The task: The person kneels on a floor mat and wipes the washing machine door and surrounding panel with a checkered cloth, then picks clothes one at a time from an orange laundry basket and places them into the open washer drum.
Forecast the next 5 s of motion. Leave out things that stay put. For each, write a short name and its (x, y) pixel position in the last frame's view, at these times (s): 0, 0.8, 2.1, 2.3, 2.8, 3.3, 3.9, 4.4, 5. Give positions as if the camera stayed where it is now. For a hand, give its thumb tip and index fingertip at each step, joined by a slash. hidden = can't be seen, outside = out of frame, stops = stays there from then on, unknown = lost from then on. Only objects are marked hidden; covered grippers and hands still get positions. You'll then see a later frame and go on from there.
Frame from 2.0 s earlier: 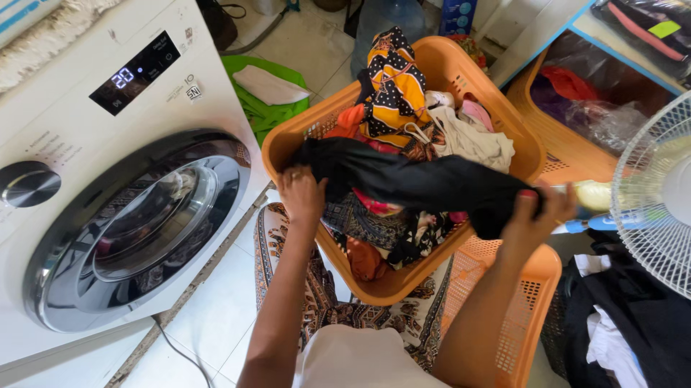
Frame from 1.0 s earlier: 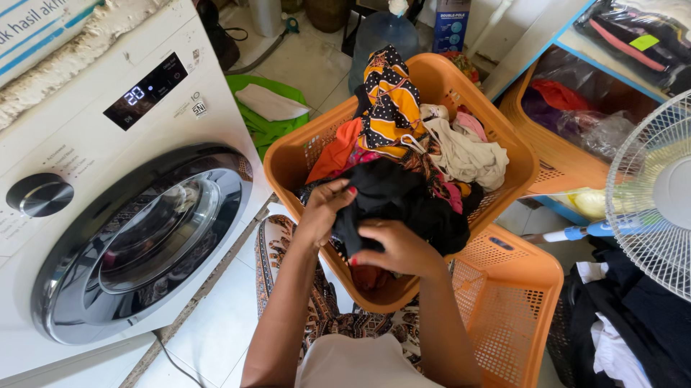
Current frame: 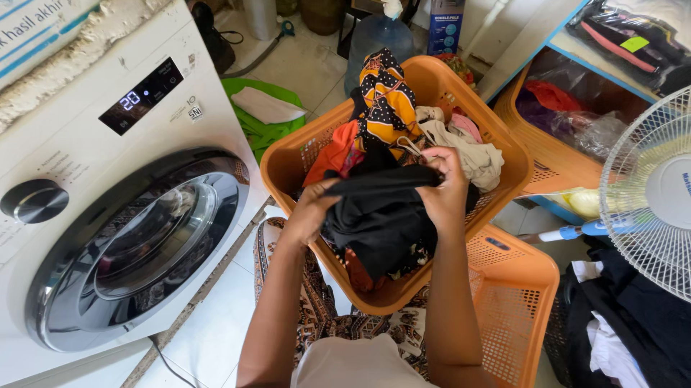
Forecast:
plain black garment: (380, 210) (356, 199) (390, 185) (359, 180) (353, 193) (359, 202) (383, 213) (376, 199) (404, 135)
left hand: (343, 193)/(351, 185) (314, 171)/(330, 168) (356, 146)/(343, 122) (394, 210)/(384, 208) (329, 195)/(343, 185) (336, 204)/(349, 199) (384, 248)/(376, 213) (352, 170)/(347, 161) (335, 194)/(320, 159)
right hand: (409, 177)/(424, 154) (352, 221)/(351, 209) (509, 158)/(513, 156) (416, 185)/(415, 183) (364, 217)/(371, 204) (397, 199)/(391, 195) (494, 225)/(488, 227) (383, 237)/(414, 186) (456, 110)/(479, 86)

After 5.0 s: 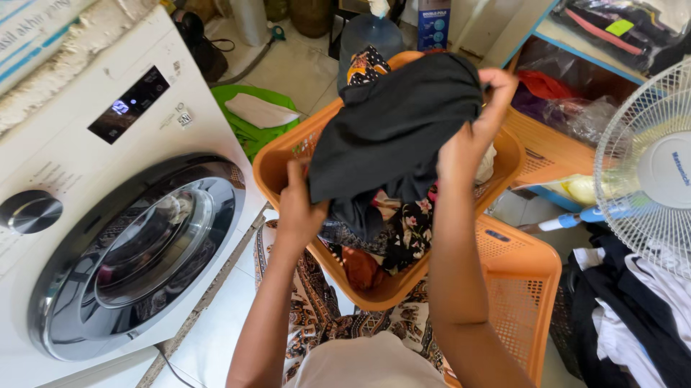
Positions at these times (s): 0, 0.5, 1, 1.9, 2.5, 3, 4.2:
plain black garment: (391, 129) (342, 183) (360, 199) (376, 213) (349, 220) (385, 200) (341, 190)
left hand: (328, 192)/(311, 159) (331, 190)/(296, 145) (322, 187)/(329, 172) (328, 218)/(337, 199) (352, 232)/(337, 192) (352, 205)/(349, 196) (309, 144)/(303, 156)
right hand: (440, 102)/(460, 76) (369, 176)/(368, 164) (395, 169)/(410, 142) (441, 175)/(437, 167) (380, 221)/(384, 210) (422, 203)/(423, 201) (413, 183)/(409, 189)

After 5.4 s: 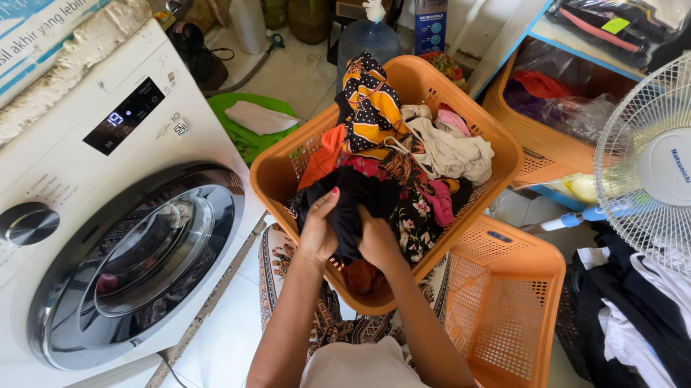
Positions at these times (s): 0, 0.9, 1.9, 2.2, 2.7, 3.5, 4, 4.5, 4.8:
plain black garment: (354, 205) (390, 173) (346, 198) (337, 200) (334, 194) (410, 200) (344, 196) (364, 207) (428, 228)
left hand: (333, 190)/(344, 189) (347, 188)/(345, 146) (360, 228)/(357, 216) (336, 212)/(349, 209) (340, 213)/(349, 205) (323, 198)/(318, 182) (371, 209)/(370, 216) (366, 227)/(355, 213) (353, 216)/(346, 198)
right hand: (354, 232)/(355, 208) (463, 162)/(475, 168) (408, 203)/(403, 206) (381, 198)/(383, 200) (366, 230)/(366, 219) (505, 215)/(496, 193) (391, 224)/(398, 214) (465, 235)/(444, 225) (607, 251)/(589, 242)

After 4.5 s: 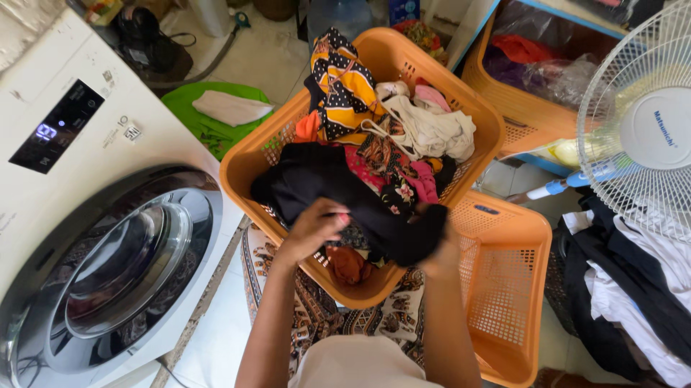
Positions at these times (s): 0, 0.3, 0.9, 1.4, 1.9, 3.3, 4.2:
plain black garment: (345, 196) (412, 212) (359, 174) (353, 170) (389, 165) (365, 192) (359, 194)
left hand: (348, 218)/(337, 203) (336, 205)/(326, 188) (349, 199)/(336, 181) (257, 162)/(265, 170) (361, 217)/(347, 189) (346, 212)/(324, 184) (309, 196)/(304, 201)
right hand: (450, 215)/(429, 206) (592, 221)/(574, 213) (397, 165)/(388, 156) (484, 123)/(476, 122) (490, 125)/(479, 125) (389, 197)/(386, 191) (367, 217)/(377, 204)

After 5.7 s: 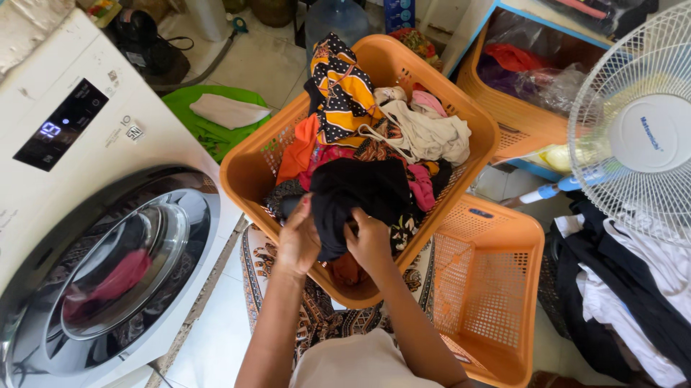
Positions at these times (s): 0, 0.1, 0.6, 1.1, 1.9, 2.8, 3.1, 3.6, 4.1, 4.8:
plain black garment: (354, 196) (353, 199) (357, 195) (359, 190) (336, 191) (314, 187) (320, 192) (319, 193) (363, 195) (416, 196)
left hand: (306, 201)/(315, 191) (314, 210)/(322, 192) (278, 182)/(288, 185) (348, 196)/(315, 149) (348, 198)/(344, 202) (338, 209)/(352, 200) (343, 218)/(348, 206) (328, 207)/(328, 194) (355, 238)/(355, 199) (400, 254)/(424, 228)
right hand: (347, 223)/(348, 213) (348, 230)/(349, 219) (421, 190)/(429, 175) (441, 192)/(450, 184) (433, 210)/(433, 207) (370, 227)/(367, 207) (388, 215)/(389, 209) (369, 222)/(380, 210) (474, 212)/(464, 221) (453, 218)/(478, 199)

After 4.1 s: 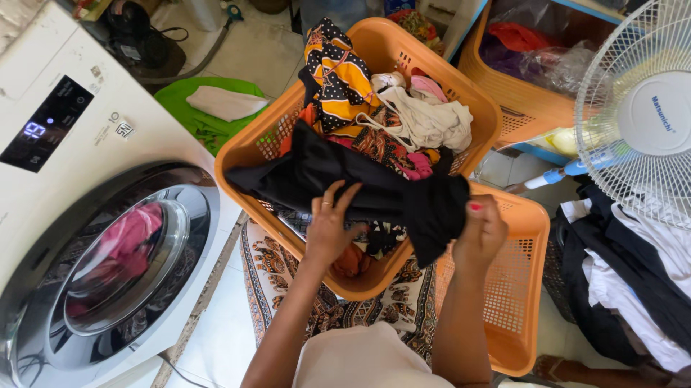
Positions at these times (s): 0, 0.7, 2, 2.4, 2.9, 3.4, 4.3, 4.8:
plain black garment: (362, 185) (415, 186) (469, 259) stops
black floral-print garment: (383, 235) hidden (370, 194) (265, 190) (242, 108) (306, 179) (370, 189) (321, 170)
left hand: (355, 230)/(354, 190) (398, 247)/(421, 219) (350, 194)/(347, 184) (230, 204)/(223, 184) (219, 172)/(212, 157) (316, 197)/(304, 155) (321, 168)/(327, 156) (383, 202)/(375, 144)
right hand: (475, 201)/(465, 211) (453, 208)/(479, 188) (409, 187)/(409, 177) (356, 199)/(368, 168) (323, 73)/(322, 11) (379, 162)/(372, 148) (458, 181)/(448, 153) (407, 187)/(398, 169)

